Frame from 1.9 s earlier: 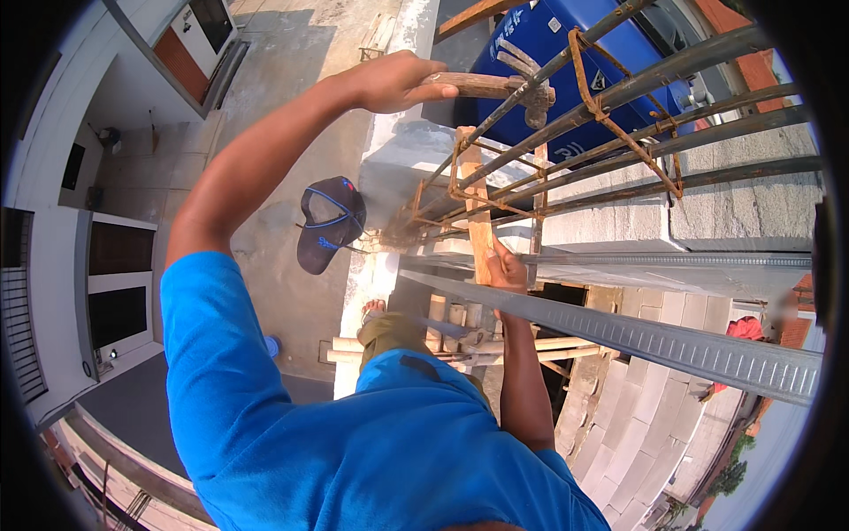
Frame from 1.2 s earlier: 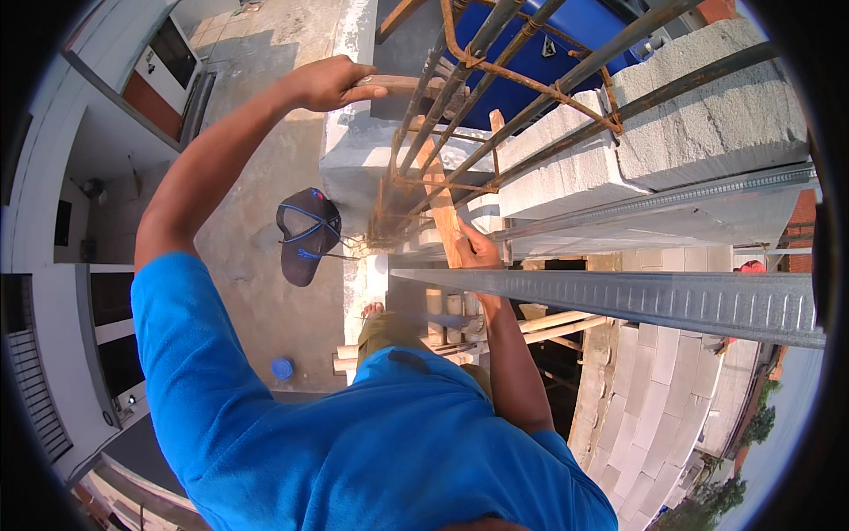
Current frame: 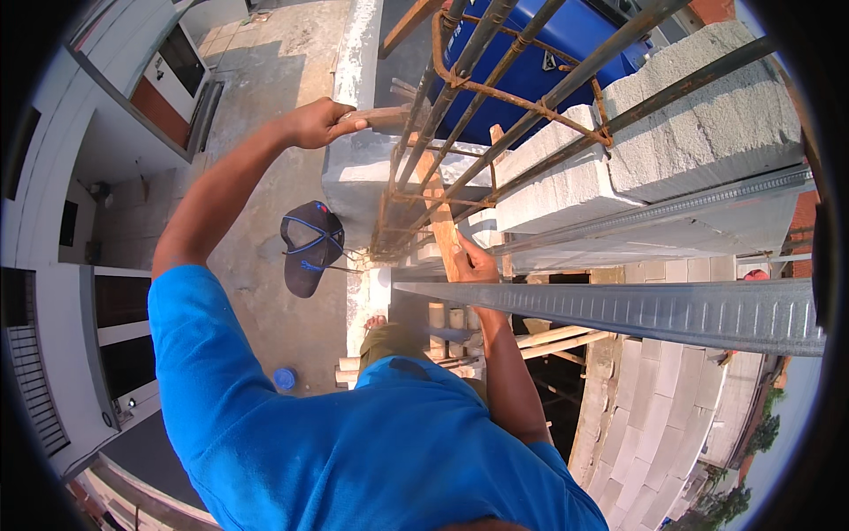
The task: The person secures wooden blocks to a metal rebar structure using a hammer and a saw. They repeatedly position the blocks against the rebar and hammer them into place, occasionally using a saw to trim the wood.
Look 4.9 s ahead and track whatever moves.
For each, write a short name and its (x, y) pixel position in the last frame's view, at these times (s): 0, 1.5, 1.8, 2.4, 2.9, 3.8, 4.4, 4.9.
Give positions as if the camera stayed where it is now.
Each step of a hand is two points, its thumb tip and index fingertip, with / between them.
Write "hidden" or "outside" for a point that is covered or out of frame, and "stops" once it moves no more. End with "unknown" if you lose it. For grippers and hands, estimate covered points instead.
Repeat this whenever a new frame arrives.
claw hammer with wooden handle: (391, 118) (413, 118) (407, 131) (412, 134) (426, 112) (414, 135) (452, 85) (409, 134)
short wooden strip: (438, 210) (444, 205) (450, 208) stops
left hand: (369, 116)/(350, 122) (377, 130)/(366, 128) (378, 138)/(359, 131) (393, 138)/(374, 129) (398, 123)/(376, 112) (394, 136)/(377, 124) (411, 104)/(391, 102) (396, 132)/(376, 120)
right hand: (455, 248)/(457, 232) (462, 247)/(464, 231) (467, 251)/(469, 234) (471, 258)/(474, 245) stops

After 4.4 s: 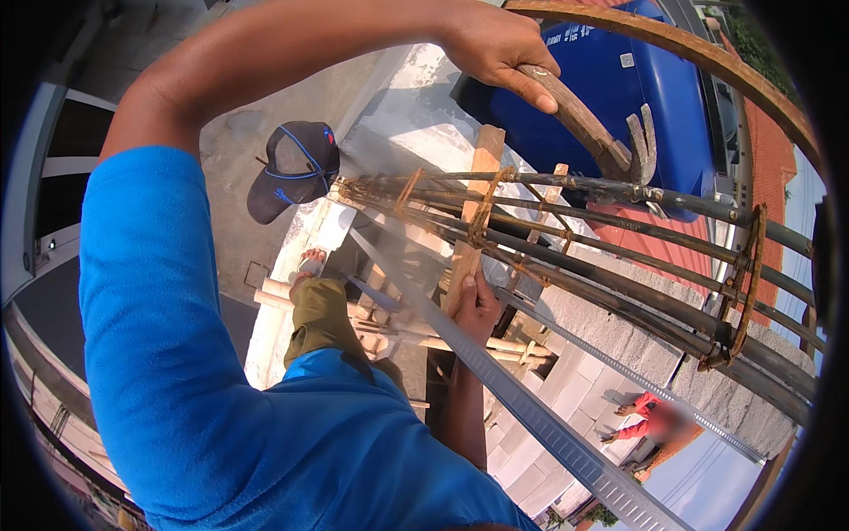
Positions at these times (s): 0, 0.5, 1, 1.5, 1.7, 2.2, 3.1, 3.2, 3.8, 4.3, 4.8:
claw hammer with wooden handle: (586, 127) (495, 131) (542, 117) (489, 127) (534, 92) (307, 117) (330, 355) (316, 372) (329, 339) (349, 350) (426, 381)
short wooden strip: (475, 219) (473, 222) (474, 209) (471, 220) (473, 216) (469, 214) (459, 211) (446, 218) (425, 256) (427, 306) (441, 359)
left hand: (532, 112)/(501, 84) (485, 122)/(464, 87) (500, 110)/(477, 82) (476, 116)/(454, 82) (492, 90)/(466, 70) (317, 146)/(315, 175) (372, 368)/(356, 375) (362, 371)/(348, 379) (360, 354)/(344, 357) (371, 362)/(355, 367) (407, 395)/(404, 383)
right hand: (469, 277)/(474, 261) (468, 275)/(472, 260) (467, 275)/(473, 258) (467, 276)/(470, 260) (469, 274)/(475, 256) (470, 266)/(468, 245) (450, 251)/(447, 234) (439, 258)/(445, 240) (408, 297)/(415, 276) (410, 355)/(411, 336) (421, 402)/(411, 387)

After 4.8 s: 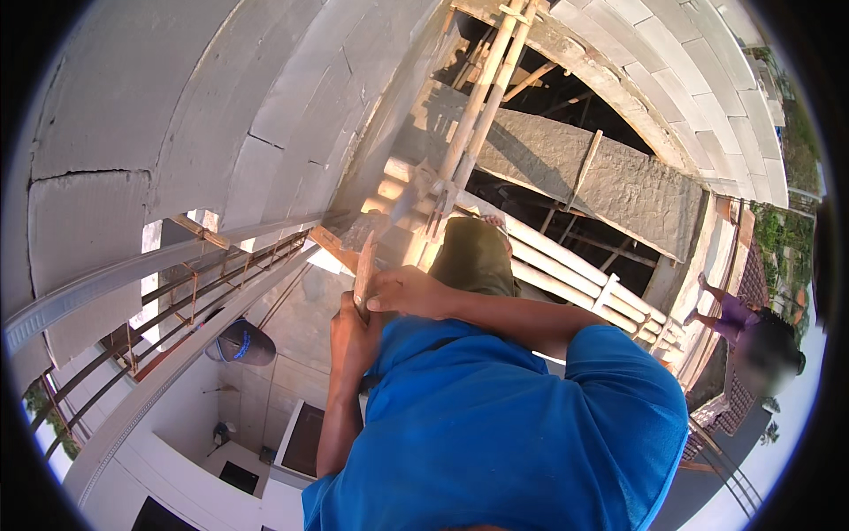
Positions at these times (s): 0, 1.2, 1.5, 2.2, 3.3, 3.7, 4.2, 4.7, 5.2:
claw hammer with wooden handle: (363, 275) (558, 153) (556, 156) (423, 240) (366, 268) (368, 268) (367, 267) (368, 295) (370, 332)
short wooden strip: (338, 251) (373, 305) (404, 320) (384, 302) (355, 288) (358, 288) (358, 288) (426, 289) (473, 320)
left hand: (375, 304)/(361, 303) (373, 309)/(358, 311) (391, 331)/(384, 337) (376, 307)/(376, 307) (355, 283)/(354, 284) (354, 286)/(354, 287) (357, 286)/(356, 287) (455, 292)/(446, 296) (452, 318)/(462, 300)
right hand: (371, 302)/(368, 294) (554, 156)/(552, 151) (558, 164)/(555, 161) (441, 242)/(429, 233) (380, 271)/(366, 267) (383, 269)/(369, 264) (384, 266)/(368, 262) (419, 285)/(428, 292) (476, 334)/(474, 335)

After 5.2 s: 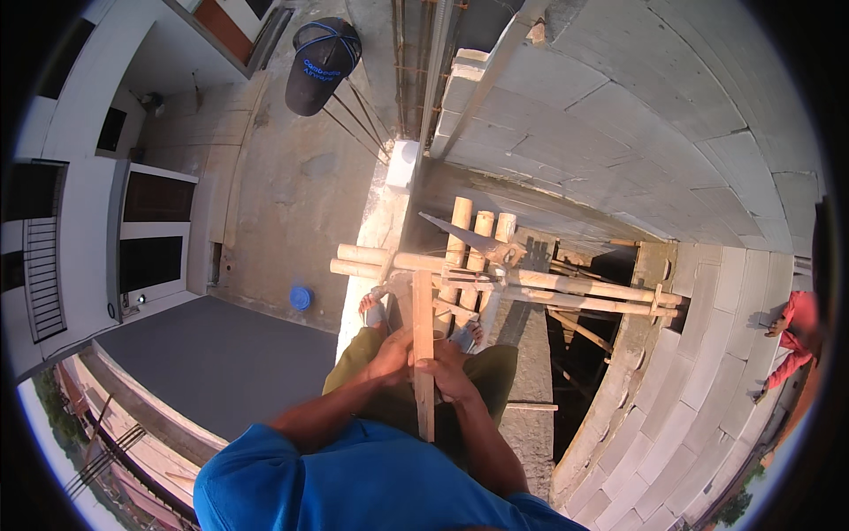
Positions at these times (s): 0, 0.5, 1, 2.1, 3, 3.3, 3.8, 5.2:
claw hammer with wooden handle: (350, 229) (304, 244) (311, 387) (300, 219) (305, 198) (308, 195) (305, 186) (286, 184)
short wooden strip: (423, 352) (469, 326) (608, 334) (517, 81) (515, 52) (506, 42) (504, 33) (480, 9)
left hand: (414, 326)/(434, 330) (318, 248)/(313, 252) (325, 391)/(328, 400) (309, 227)/(305, 238) (313, 205)/(314, 212) (317, 204)/(315, 212) (311, 197)/(308, 205) (290, 198)/(285, 204)
right hand: (417, 362)/(409, 359) (438, 391)/(452, 358) (599, 383)/(609, 363) (528, 149)/(543, 123) (521, 101)/(539, 92) (529, 102)/(542, 91) (497, 39)/(511, 41) (477, 15)/(494, 14)

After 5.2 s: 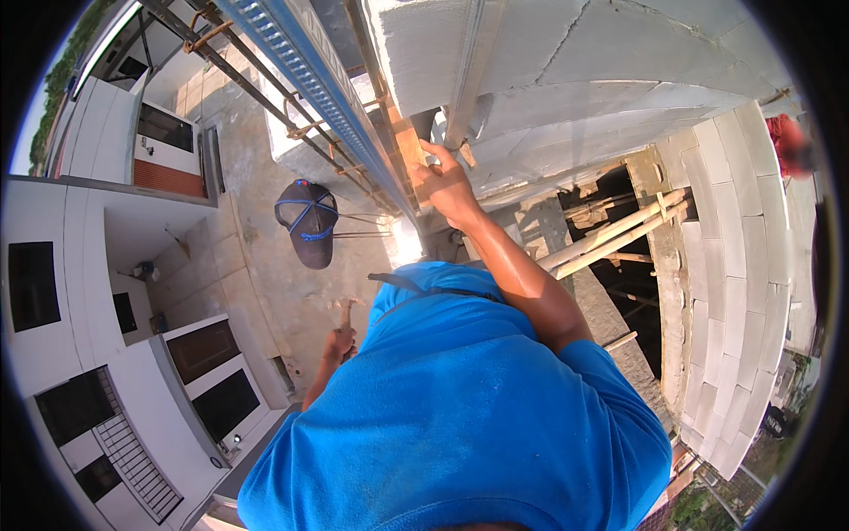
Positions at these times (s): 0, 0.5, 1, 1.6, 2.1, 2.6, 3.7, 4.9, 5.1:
claw hammer with wooden handle: (345, 321) (355, 330) (361, 339) (361, 334) (363, 340) (363, 341) (367, 342) (345, 332) (344, 337)
short wooden strip: (409, 153) (413, 157) (458, 195) (446, 185) (420, 176) (438, 186) (399, 153) (405, 175) (382, 139)
left hand: (355, 329)/(353, 335) (363, 337)/(361, 344) (372, 346)/(373, 353) (371, 342)/(372, 348) (373, 348)/(374, 354) (372, 350)/(372, 356) (374, 350)/(376, 357) (356, 347)/(350, 349) (353, 349)/(346, 355)
right hand: (413, 167)/(419, 144) (416, 167)/(421, 145) (478, 219)/(472, 193) (490, 212)/(476, 186) (457, 205)/(446, 184) (477, 216)/(465, 194) (430, 174)/(419, 161) (401, 160)/(395, 144) (403, 160)/(397, 145)

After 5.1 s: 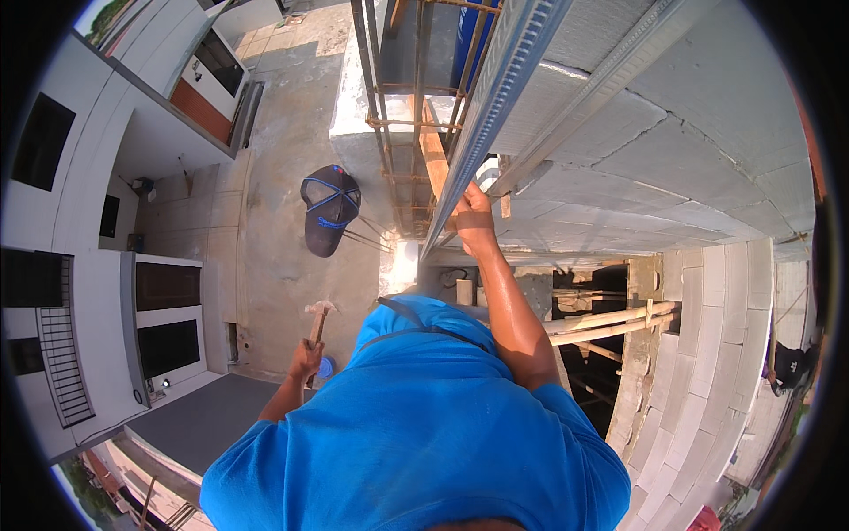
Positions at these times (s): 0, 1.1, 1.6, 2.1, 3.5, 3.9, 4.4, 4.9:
claw hammer with wooden handle: (317, 329) (293, 110) (365, 83) (381, 65) (378, 46) (378, 34) (380, 87) (380, 74)
left hand: (322, 344)/(312, 346) (289, 141)/(282, 144) (341, 109)/(339, 103) (355, 89)/(350, 95) (347, 83)/(348, 85) (344, 70)/(342, 76) (358, 95)/(351, 99) (359, 91)/(351, 95)
right hand: (448, 188)/(447, 173) (463, 185)/(468, 186) (461, 190)/(467, 193) (461, 190)/(465, 185) (463, 197)/(465, 188) stops

